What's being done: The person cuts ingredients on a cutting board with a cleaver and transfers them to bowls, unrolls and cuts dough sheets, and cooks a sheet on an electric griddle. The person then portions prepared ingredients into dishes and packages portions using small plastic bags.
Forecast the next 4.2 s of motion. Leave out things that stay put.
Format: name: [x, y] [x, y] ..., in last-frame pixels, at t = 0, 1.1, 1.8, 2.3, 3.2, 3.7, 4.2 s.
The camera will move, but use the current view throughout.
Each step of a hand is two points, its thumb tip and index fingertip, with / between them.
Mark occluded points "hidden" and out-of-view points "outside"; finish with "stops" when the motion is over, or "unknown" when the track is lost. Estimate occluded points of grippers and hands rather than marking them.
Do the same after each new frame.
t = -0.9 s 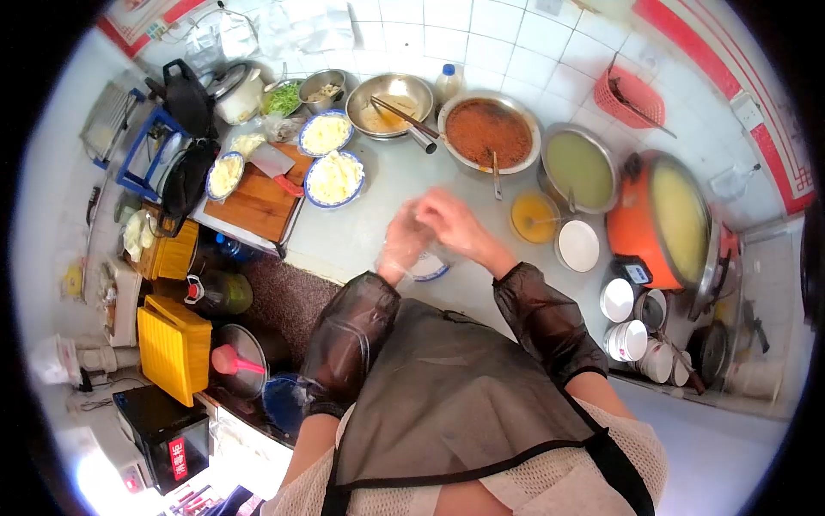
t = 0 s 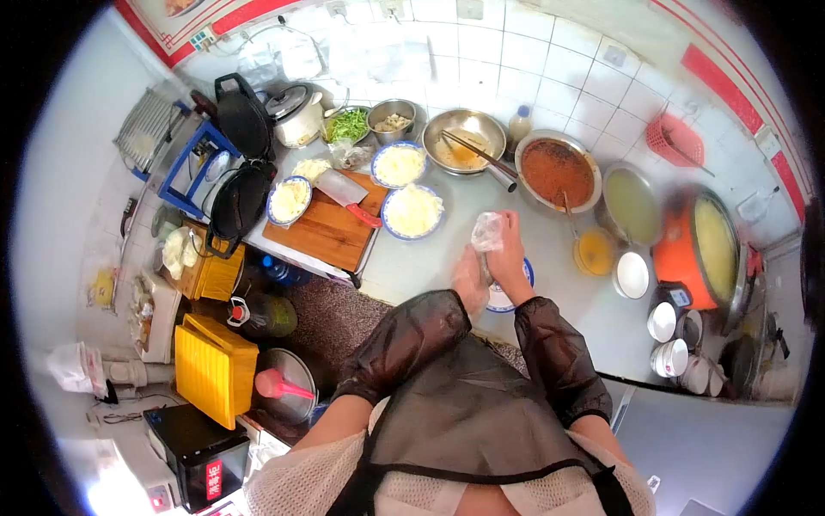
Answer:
thin clear plastic bag: hidden hidden [137, 144] [137, 144] [236, 169] [339, 236] [482, 294]
left hand: [482, 254]/[485, 247] [505, 273]/[506, 255] [402, 263]/[409, 252] [151, 174]/[146, 175] [247, 179]/[249, 180] [351, 277]/[351, 277] [445, 307]/[450, 305]
right hand: [483, 240]/[488, 224] [497, 258]/[503, 241] [516, 219]/[519, 210] [272, 201]/[272, 198] [244, 174]/[247, 165] [378, 246]/[377, 230] [504, 264]/[526, 255]

